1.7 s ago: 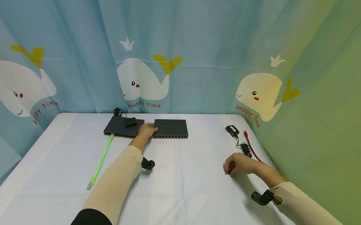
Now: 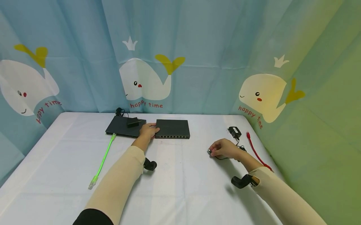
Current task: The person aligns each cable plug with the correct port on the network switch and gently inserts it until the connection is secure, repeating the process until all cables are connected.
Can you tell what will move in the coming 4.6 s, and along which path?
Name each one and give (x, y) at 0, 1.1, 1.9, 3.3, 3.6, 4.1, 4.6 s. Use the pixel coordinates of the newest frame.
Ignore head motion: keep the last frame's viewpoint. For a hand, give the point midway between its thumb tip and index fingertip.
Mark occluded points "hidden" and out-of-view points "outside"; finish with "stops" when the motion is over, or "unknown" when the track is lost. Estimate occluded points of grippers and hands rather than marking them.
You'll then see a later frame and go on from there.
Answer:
black power adapter with cord: (240, 146) (230, 147) (224, 147) (220, 146) stops
right hand: (217, 153) (204, 149) (197, 144) (196, 138) stops

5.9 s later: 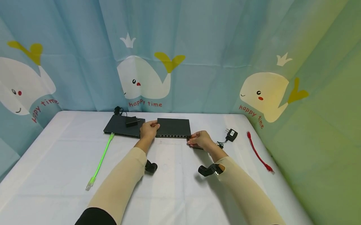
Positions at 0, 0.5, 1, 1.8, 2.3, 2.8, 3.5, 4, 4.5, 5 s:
black power adapter with cord: (220, 145) (220, 145) (213, 152) (217, 150) stops
red ethernet cable: (257, 154) (257, 154) (257, 154) (257, 154) (257, 154) (256, 153) (256, 153) (255, 157) (255, 162) (252, 169)
right hand: (196, 140) (196, 140) (199, 136) (245, 124) (259, 135) (256, 140) (256, 140) (255, 144) (254, 148) (251, 153)

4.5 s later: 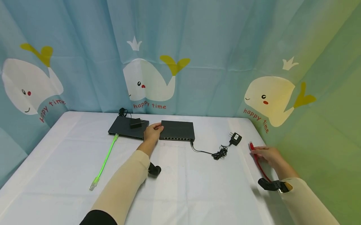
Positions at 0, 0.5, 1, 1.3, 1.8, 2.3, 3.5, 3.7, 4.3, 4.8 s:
red ethernet cable: (259, 166) (257, 173) (255, 181) (253, 186) (246, 191) (238, 194) (211, 192) (206, 191) (197, 186) (189, 179)
right hand: (258, 152) (255, 157) (253, 163) (251, 165) (245, 168) (237, 169) (212, 168) (208, 167) (198, 164) (191, 159)

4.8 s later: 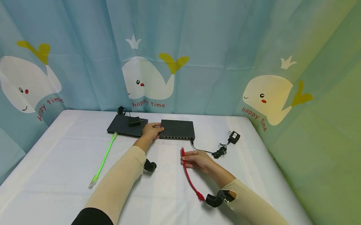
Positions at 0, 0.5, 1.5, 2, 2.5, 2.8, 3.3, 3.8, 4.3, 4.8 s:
red ethernet cable: (188, 177) (182, 170) (176, 163) stops
right hand: (190, 157) (184, 152) (179, 147) stops

